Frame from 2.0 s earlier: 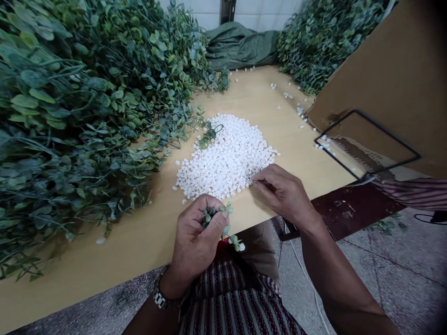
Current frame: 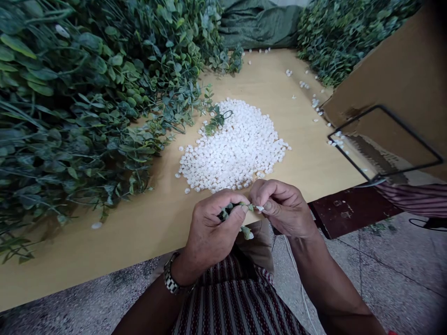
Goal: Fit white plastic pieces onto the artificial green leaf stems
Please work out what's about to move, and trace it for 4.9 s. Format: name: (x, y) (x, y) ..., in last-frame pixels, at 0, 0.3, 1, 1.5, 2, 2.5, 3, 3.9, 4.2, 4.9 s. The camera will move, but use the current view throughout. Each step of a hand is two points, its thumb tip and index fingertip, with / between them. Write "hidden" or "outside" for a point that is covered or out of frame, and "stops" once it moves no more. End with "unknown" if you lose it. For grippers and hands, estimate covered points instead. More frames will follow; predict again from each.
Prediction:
small white plastic bud: (260, 208) (258, 211) (259, 214) (253, 211) (251, 205) (261, 205) (260, 200) (256, 205) (256, 205) (255, 208)
left hand: (243, 206)/(253, 213) (244, 210)/(255, 217) (244, 209)/(255, 218) (242, 205)/(248, 216) (240, 202)/(240, 207) (250, 205)/(253, 212) (246, 200)/(250, 206) (244, 202)/(250, 211) (245, 203)/(251, 212) (249, 206)/(254, 215)
right hand: (261, 206)/(261, 208) (259, 207)/(259, 209) (260, 209)/(259, 213) (255, 206)/(253, 212) (252, 204)/(249, 203) (259, 203)/(262, 205) (258, 200)/(259, 199) (257, 203)/(255, 205) (255, 203)/(255, 205) (256, 206)/(258, 208)

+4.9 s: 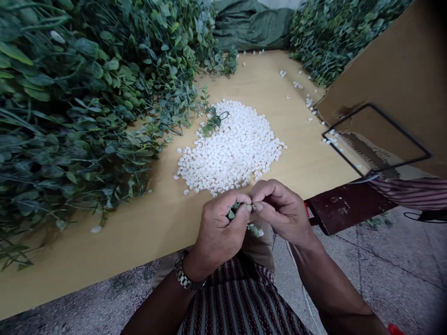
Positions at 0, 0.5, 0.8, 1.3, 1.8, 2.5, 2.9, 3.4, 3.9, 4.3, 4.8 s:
green leaf sprig with white buds: (244, 214) (250, 211) (254, 229) (248, 218) (251, 219) (248, 222) (250, 223) (252, 224) (253, 226) stops
small white plastic bud: hidden hidden hidden hidden (265, 210) (261, 212) (261, 212) (260, 210) (261, 214) (261, 214) (261, 218)
left hand: (248, 205)/(253, 213) (256, 217)/(257, 192) (254, 215)/(260, 227) (244, 208)/(249, 210) (248, 206)/(256, 213) (247, 210)/(254, 219) (247, 211)/(256, 220) (248, 212)/(256, 221) (249, 212)/(256, 223) (250, 213)/(257, 224) (252, 215)/(258, 226)
right hand: (255, 204)/(257, 206) (252, 212)/(250, 220) (265, 215)/(261, 222) (260, 178)/(256, 181) (267, 208)/(264, 208) (262, 210)/(260, 209) (261, 211)/(260, 211) (261, 211)/(259, 210) (260, 216)/(260, 213) (261, 218)/(260, 214) (262, 221)/(262, 217)

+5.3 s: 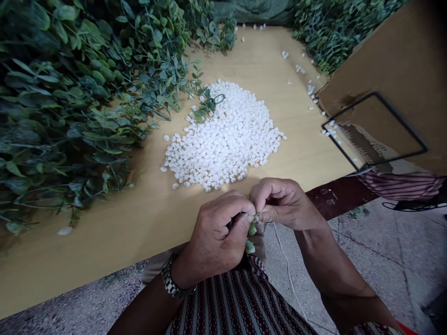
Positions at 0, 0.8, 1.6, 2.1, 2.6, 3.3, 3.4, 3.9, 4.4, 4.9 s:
green leaf sprig with white buds: (249, 231) (254, 235) (239, 265) hidden hidden hidden hidden hidden hidden hidden
green leaf sprig: (207, 105) (207, 105) (207, 105) (207, 105) (200, 97) (208, 141) (204, 170) (214, 216) (199, 228) (206, 210)
small white plastic bud: (257, 218) (249, 223) hidden hidden hidden hidden hidden hidden hidden hidden
left hand: (251, 213)/(256, 227) (258, 231)/(262, 220) (242, 259)/(250, 265) unknown
right hand: (259, 222)/(260, 215) (262, 230)/(263, 227) (279, 246)/(272, 239) (224, 91)/(216, 99) (219, 94)/(213, 101) (238, 169)/(229, 181) (233, 201)/(223, 214) (249, 208)/(247, 200) (258, 204)/(250, 206) (248, 179)/(242, 183)

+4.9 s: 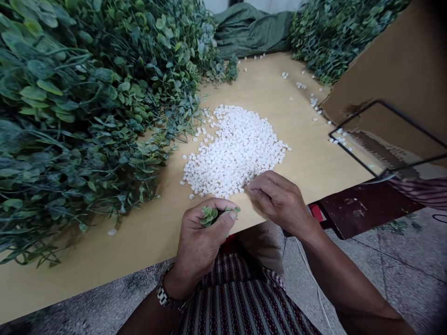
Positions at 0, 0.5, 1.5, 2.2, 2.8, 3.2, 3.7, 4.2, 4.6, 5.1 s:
green leaf sprig: (217, 215) (233, 220) (240, 225) (241, 230) (240, 228) (235, 224) (242, 223) (243, 224) (244, 218) (242, 211)
small white plastic bud: hidden (262, 214) (261, 225) (260, 227) (258, 226) (253, 223) hidden hidden hidden hidden
left hand: (236, 212)/(236, 212) (249, 216)/(253, 227) (250, 223)/(256, 235) (250, 227)/(258, 235) (249, 224)/(255, 237) (247, 222)/(251, 233) (251, 224)/(255, 226) (251, 228)/(250, 230) (248, 217)/(247, 226) (239, 206)/(239, 212)
right hand: (254, 189)/(249, 192) (261, 213)/(262, 211) (261, 223)/(263, 222) (262, 225)/(262, 225) (257, 226)/(255, 225) (262, 218)/(251, 220) (261, 221)/(255, 217) (257, 220)/(261, 230) (256, 218)/(254, 226) (264, 175)/(262, 181)

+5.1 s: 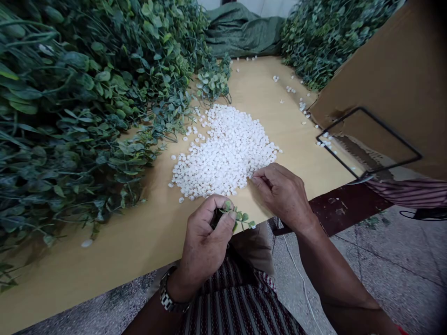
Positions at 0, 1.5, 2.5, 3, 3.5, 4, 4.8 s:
green leaf sprig: (235, 216) (238, 226) (239, 231) (239, 227) (246, 232) (243, 227) (246, 226)
left hand: (232, 211)/(232, 217) (237, 220)/(242, 227) (236, 220)/(240, 231) (243, 223)/(241, 236) (243, 221)/(247, 237) (239, 217)/(242, 229) (239, 218)/(243, 232)
right hand: (257, 178)/(255, 183) (247, 221)/(245, 223) (242, 225)/(245, 224) (245, 219)/(247, 224) (260, 209)/(257, 219) (262, 178)/(255, 181) (268, 173)/(262, 175)

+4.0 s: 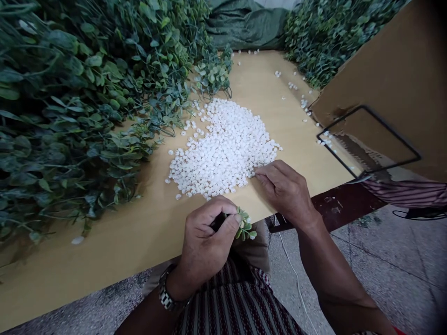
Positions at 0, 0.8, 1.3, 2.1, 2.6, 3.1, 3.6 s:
green leaf sprig: (242, 225) (245, 224) (244, 224) (248, 235) stops
small white plastic bud: hidden hidden (277, 166) (262, 227) (259, 229) (258, 229) (255, 229)
left hand: (238, 215)/(241, 227) (238, 216)/(242, 230) (239, 216)/(242, 226) (247, 226)/(258, 239) (246, 227)/(258, 241) (247, 225)/(258, 240) (247, 226)/(257, 246)
right hand: (261, 175)/(254, 178) (268, 170)/(261, 172) (280, 165)/(281, 164) (264, 228)/(263, 228) (261, 228)/(259, 229) (259, 230)/(259, 230) (256, 229)/(258, 231)

